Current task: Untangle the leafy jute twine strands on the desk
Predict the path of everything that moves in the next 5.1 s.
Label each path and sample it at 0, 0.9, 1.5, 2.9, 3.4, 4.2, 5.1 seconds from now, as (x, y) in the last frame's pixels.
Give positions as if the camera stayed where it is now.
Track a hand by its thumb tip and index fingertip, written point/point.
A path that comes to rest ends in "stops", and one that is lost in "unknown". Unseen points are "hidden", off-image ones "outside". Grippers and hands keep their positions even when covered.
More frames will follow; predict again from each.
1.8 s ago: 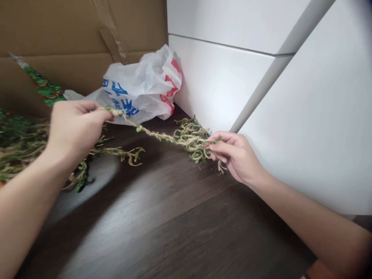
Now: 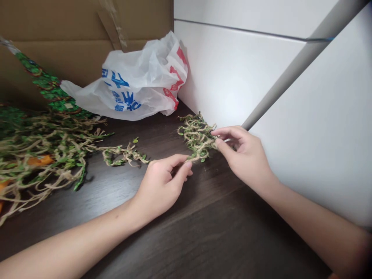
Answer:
left hand: (194, 164)/(195, 169) (188, 167)/(192, 160) (198, 157)/(193, 166) (191, 169)/(191, 174) (192, 175)/(193, 181) (192, 170)/(193, 175) (188, 174)/(190, 180)
right hand: (217, 140)/(211, 135) (211, 144)/(208, 148) (201, 167)/(200, 168) (200, 168)/(195, 173) (203, 174)/(202, 182) (201, 173)/(202, 177) (192, 178)/(201, 179)

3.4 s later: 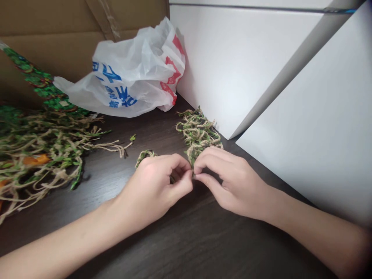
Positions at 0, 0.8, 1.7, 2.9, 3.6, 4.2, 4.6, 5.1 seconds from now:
left hand: (189, 173)/(191, 180) (189, 169)/(190, 173) (185, 173)/(187, 179) (186, 178)/(185, 184) (186, 174)/(184, 179) (180, 165)/(179, 170) (180, 159)/(180, 167) (178, 157)/(176, 162)
right hand: (201, 172)/(200, 181) (199, 171)/(200, 176) (189, 177)/(198, 177) (199, 176)/(193, 184) (196, 177)/(197, 180) (193, 176)/(196, 182) (192, 181)/(193, 189) (188, 186)/(205, 199)

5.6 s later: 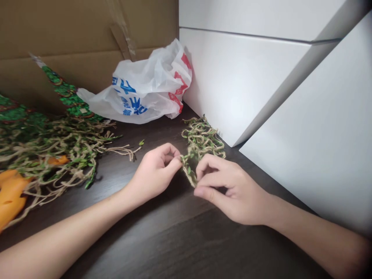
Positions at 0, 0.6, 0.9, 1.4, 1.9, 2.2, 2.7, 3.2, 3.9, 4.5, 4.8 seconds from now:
left hand: (182, 160)/(180, 164) (175, 154)/(173, 157) (171, 145)/(166, 148) (179, 148)/(180, 144) (195, 166)/(196, 150) (196, 172)/(195, 155) (195, 169)/(197, 167) (197, 177)/(204, 159) (191, 178)/(193, 180) (194, 180)/(196, 182) (197, 181)/(198, 185)
right hand: (195, 188)/(202, 202) (198, 212)/(197, 213) (211, 244)/(225, 256) (213, 160)/(213, 164) (212, 164)/(196, 155) (218, 151)/(204, 140) (204, 166)/(203, 165) (201, 168)/(202, 166) (203, 178)/(200, 176) (205, 178)/(204, 181) (201, 182)/(203, 180)

